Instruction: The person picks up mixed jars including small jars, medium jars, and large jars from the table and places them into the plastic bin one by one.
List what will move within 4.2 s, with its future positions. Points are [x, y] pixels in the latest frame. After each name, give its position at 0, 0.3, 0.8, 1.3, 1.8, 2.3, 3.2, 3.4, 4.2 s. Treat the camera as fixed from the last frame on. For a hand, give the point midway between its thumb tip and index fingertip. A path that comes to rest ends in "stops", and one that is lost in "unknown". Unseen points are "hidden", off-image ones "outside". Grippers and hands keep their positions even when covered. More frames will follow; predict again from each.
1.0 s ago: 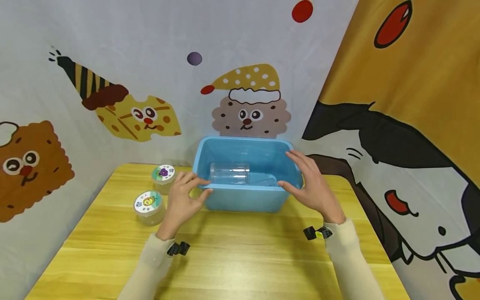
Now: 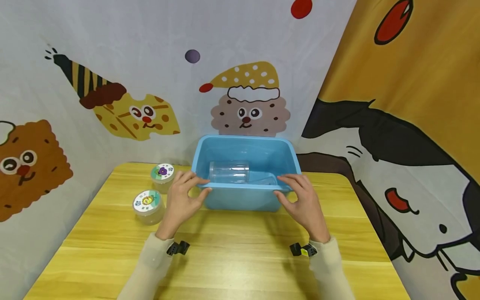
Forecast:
left hand: [211, 187] [211, 187] [211, 187] [209, 186] [191, 184] [170, 182] [147, 191] [146, 195] [148, 203]

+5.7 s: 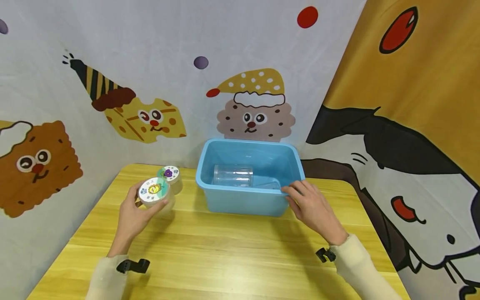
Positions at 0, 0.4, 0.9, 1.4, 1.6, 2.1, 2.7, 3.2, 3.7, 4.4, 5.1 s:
small clear jar with yellow fruit label: [155, 194] [162, 184] [170, 171] [177, 160] [180, 158] [193, 155] [212, 158] hidden hidden hidden hidden
left hand: [156, 191] [162, 182] [172, 168] [183, 159] [187, 156] [202, 157] [218, 158] [220, 156] [214, 150] [195, 147] [181, 151]

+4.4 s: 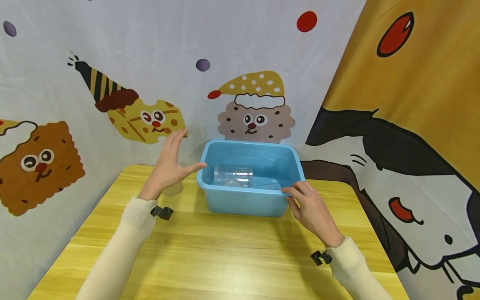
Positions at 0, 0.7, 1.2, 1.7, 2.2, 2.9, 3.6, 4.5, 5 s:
small clear jar with purple grape label: [173, 187] [173, 187] [173, 187] [173, 187] [172, 181] [171, 178] [175, 176] [181, 161] [182, 157]
left hand: [197, 147] [183, 151] [176, 157] [169, 163] unknown

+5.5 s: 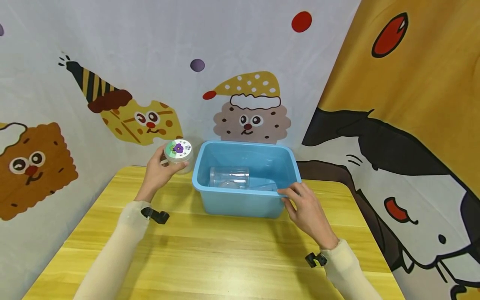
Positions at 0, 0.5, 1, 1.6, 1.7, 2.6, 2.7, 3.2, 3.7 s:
small clear jar with purple grape label: [179, 154] [182, 149] [190, 145] [201, 142] [203, 142] [221, 148] [223, 158] [250, 174] [250, 174]
left hand: [179, 153] [183, 148] [191, 144] [204, 143] [207, 144] [223, 149] [224, 149] [221, 138] [212, 137]

